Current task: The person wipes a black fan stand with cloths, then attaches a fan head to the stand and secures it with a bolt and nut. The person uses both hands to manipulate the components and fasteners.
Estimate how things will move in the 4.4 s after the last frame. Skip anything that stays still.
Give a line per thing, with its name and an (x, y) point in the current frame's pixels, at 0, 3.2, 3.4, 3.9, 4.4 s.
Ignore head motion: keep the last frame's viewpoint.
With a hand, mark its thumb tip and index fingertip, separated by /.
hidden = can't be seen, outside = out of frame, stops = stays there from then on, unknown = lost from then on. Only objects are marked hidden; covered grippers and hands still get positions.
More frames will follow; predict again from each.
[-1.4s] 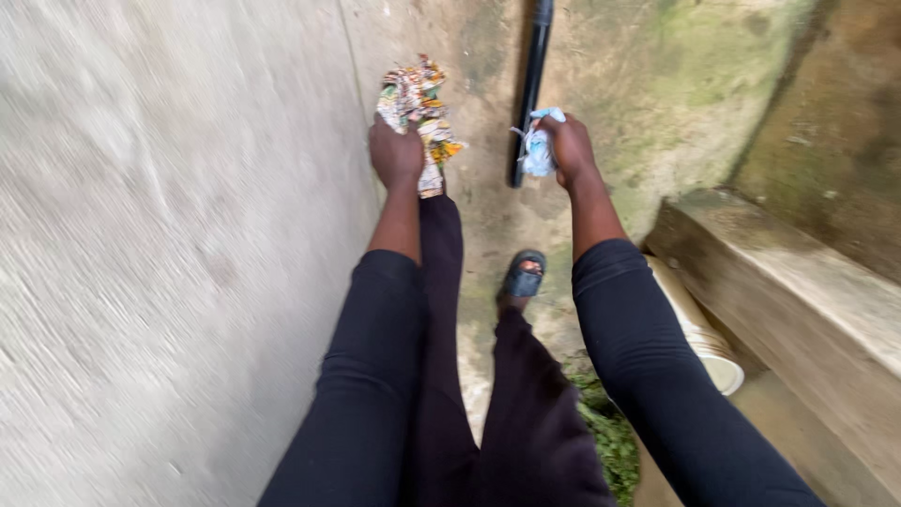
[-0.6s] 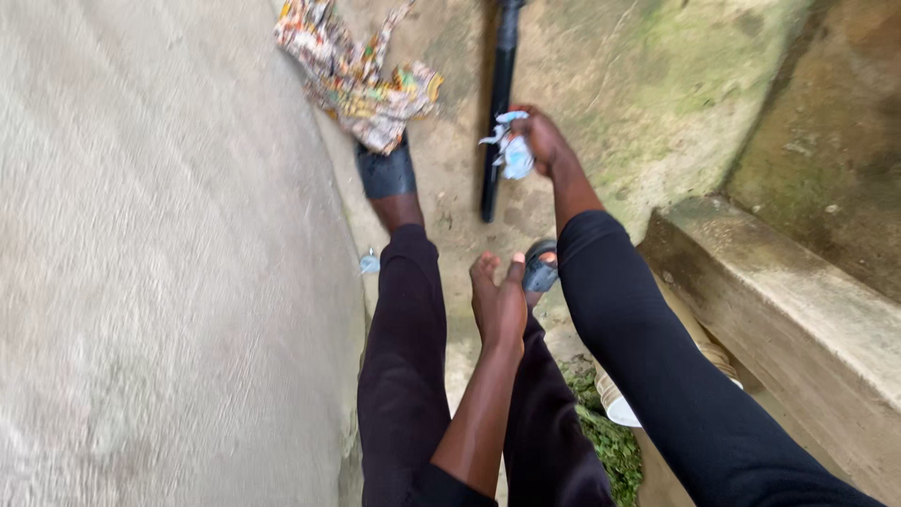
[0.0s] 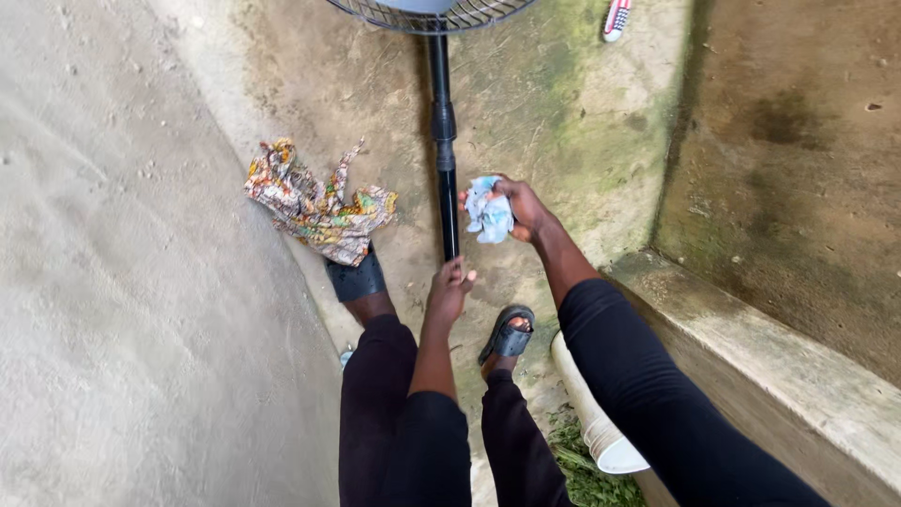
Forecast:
black fan stand with fan head: (443, 127) (474, 190) (475, 191) (471, 228) (484, 190)
light blue cloth: (487, 210) hidden (513, 147) (464, 129) (472, 156)
left hand: (476, 272)/(465, 257) (500, 256)/(481, 248) (502, 261)/(482, 252) (496, 260)/(482, 250) (508, 268)/(493, 257)

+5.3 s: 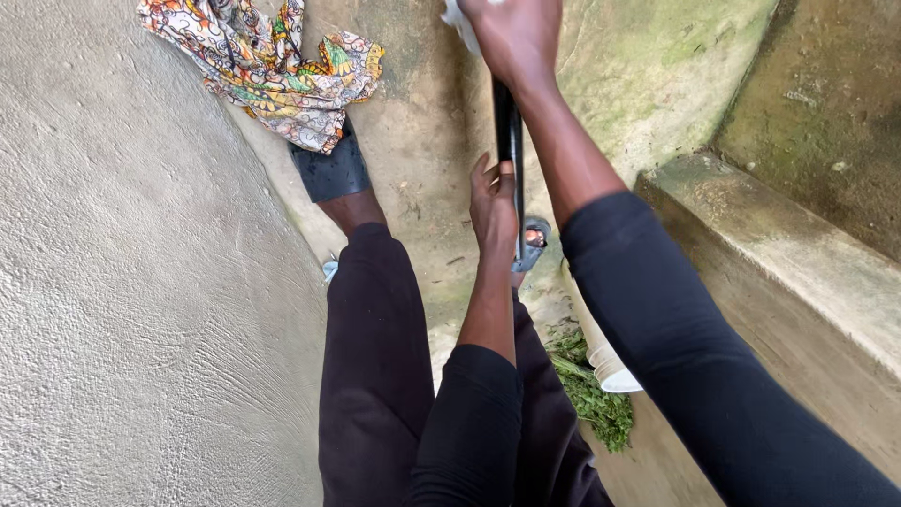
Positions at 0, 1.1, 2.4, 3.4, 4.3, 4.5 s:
black fan stand with fan head: (507, 120) (523, 144) (541, 156) (511, 51) outside outside
light blue cloth: (459, 20) (529, 274) (541, 264) outside outside (495, 29)
left hand: (508, 166)/(488, 157) (510, 161)/(529, 153) (525, 154)/(542, 144) (499, 158)/(513, 150) (502, 161)/(502, 160) (501, 167)/(453, 170)
right hand: outside (521, 261)/(523, 244) (536, 245)/(547, 238) outside outside (475, 52)/(517, 24)

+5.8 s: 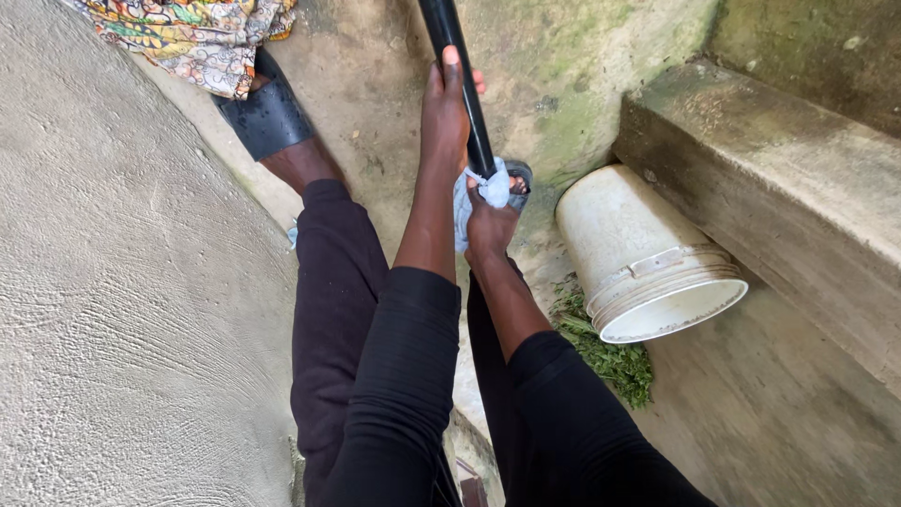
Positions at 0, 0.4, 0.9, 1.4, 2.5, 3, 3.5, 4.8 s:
black fan stand with fan head: (450, 49) (473, 77) (449, 72) (426, 68) (417, 57) (411, 32) (413, 35) outside
colorful patterned cloth: (197, 31) (197, 31) (197, 31) (197, 31) (197, 31) (197, 31) (197, 31) (318, 28)
light blue cloth: (480, 197) (486, 185) (524, 229) (562, 204) (639, 295) (618, 279) (618, 272) (618, 272)
left hand: (449, 54)/(470, 65) (466, 45)/(477, 58) (444, 47)/(450, 63) (453, 69)/(449, 89) (469, 115)/(446, 96) (465, 114)/(444, 98) (464, 112)/(442, 94) (468, 134)/(455, 129)
right hand: (470, 180)/(473, 184) (481, 188)/(492, 191) (544, 209)/(533, 204) (642, 190)/(568, 168) (646, 293)/(663, 300) (624, 285)/(656, 315) (657, 307)/(707, 326) (336, 39)/outside

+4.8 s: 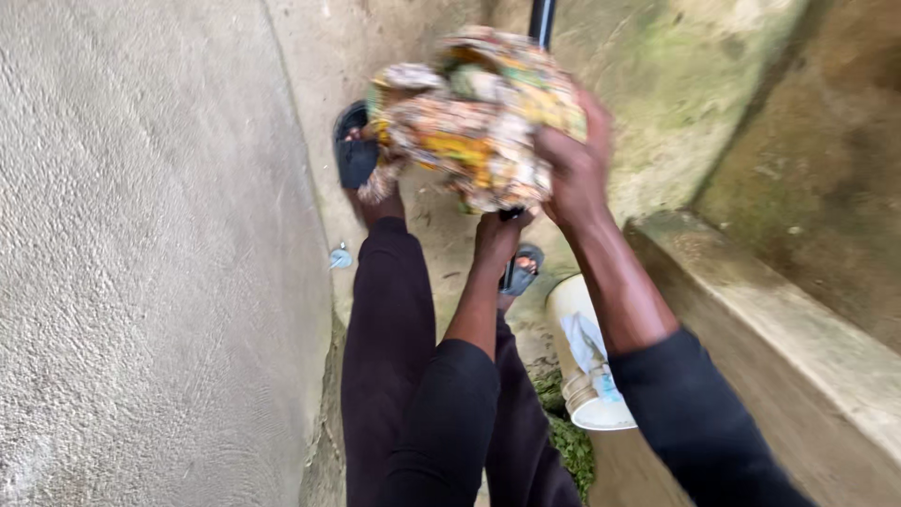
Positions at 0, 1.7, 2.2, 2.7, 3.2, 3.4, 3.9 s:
black fan stand with fan head: (541, 28) (515, 107) (525, 127) (516, 274) (532, 123) (537, 127) (535, 160)
colorful patterned cloth: (479, 120) hidden (507, 119) (503, 143) (507, 236) (514, 251) (532, 251)
left hand: (530, 214)/(517, 207) (528, 202)/(503, 207) (533, 228)/(485, 201) (476, 201)/(489, 194) (540, 166)/(512, 127) (541, 157)/(546, 150) (515, 216)/(537, 233)

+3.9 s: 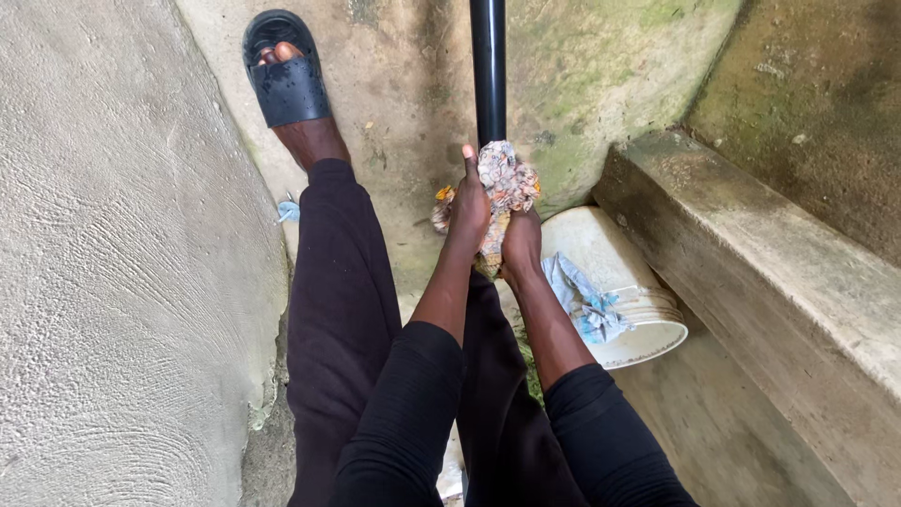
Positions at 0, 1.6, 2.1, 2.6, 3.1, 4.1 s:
black fan stand with fan head: (490, 77) (491, 175) (504, 99) (502, 124) (490, 100) (479, 6)
colorful patterned cloth: (500, 190) (451, 80) (497, 213) (514, 250) (565, 236) outside
left hand: (468, 148)/(501, 169) (445, 155)/(498, 157) (466, 168)/(459, 164) (496, 187)/(506, 177) (486, 173)/(496, 162) (492, 164)/(462, 152)
right hand: (516, 202)/(506, 193) (466, 21)/(480, 9) (507, 220)/(490, 201) (525, 237)/(500, 221) (597, 231)/(607, 205) outside

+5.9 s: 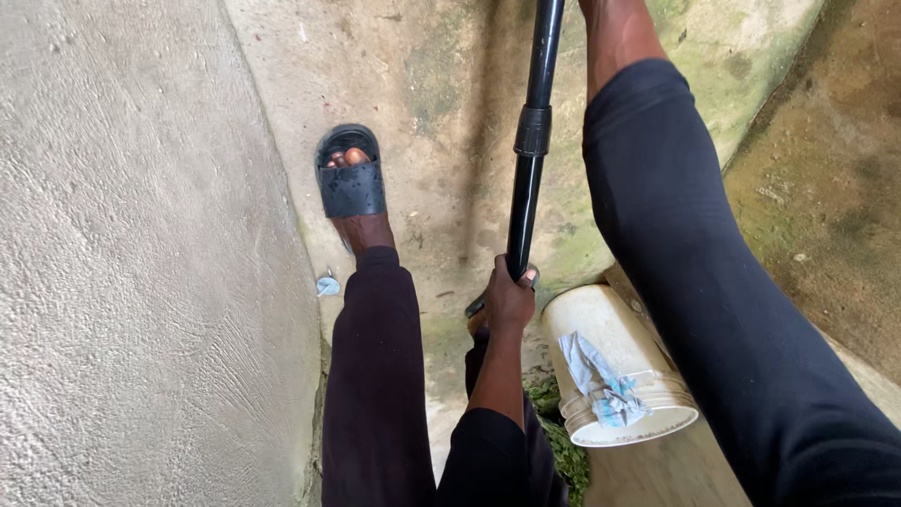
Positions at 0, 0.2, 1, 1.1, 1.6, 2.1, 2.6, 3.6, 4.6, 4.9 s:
black fan stand with fan head: (531, 148) (526, 157) (524, 173) (520, 177) (526, 179) (518, 206) (528, 166) (540, 223) (547, 205) (542, 217)
colorful patterned cloth: hidden (525, 28) (525, 175) (521, 177) (626, 187) (564, 214) (516, 235) (539, 333) (562, 256) (557, 314)
left hand: (531, 273)/(513, 259) (527, 281)/(508, 263) (534, 281)/(513, 268) (532, 284)/(512, 270) (535, 286)/(517, 274) (530, 282)/(511, 269) (516, 283)/(490, 272) (530, 247)/(553, 246) (494, 248)/(517, 230) (519, 249)/(534, 228)

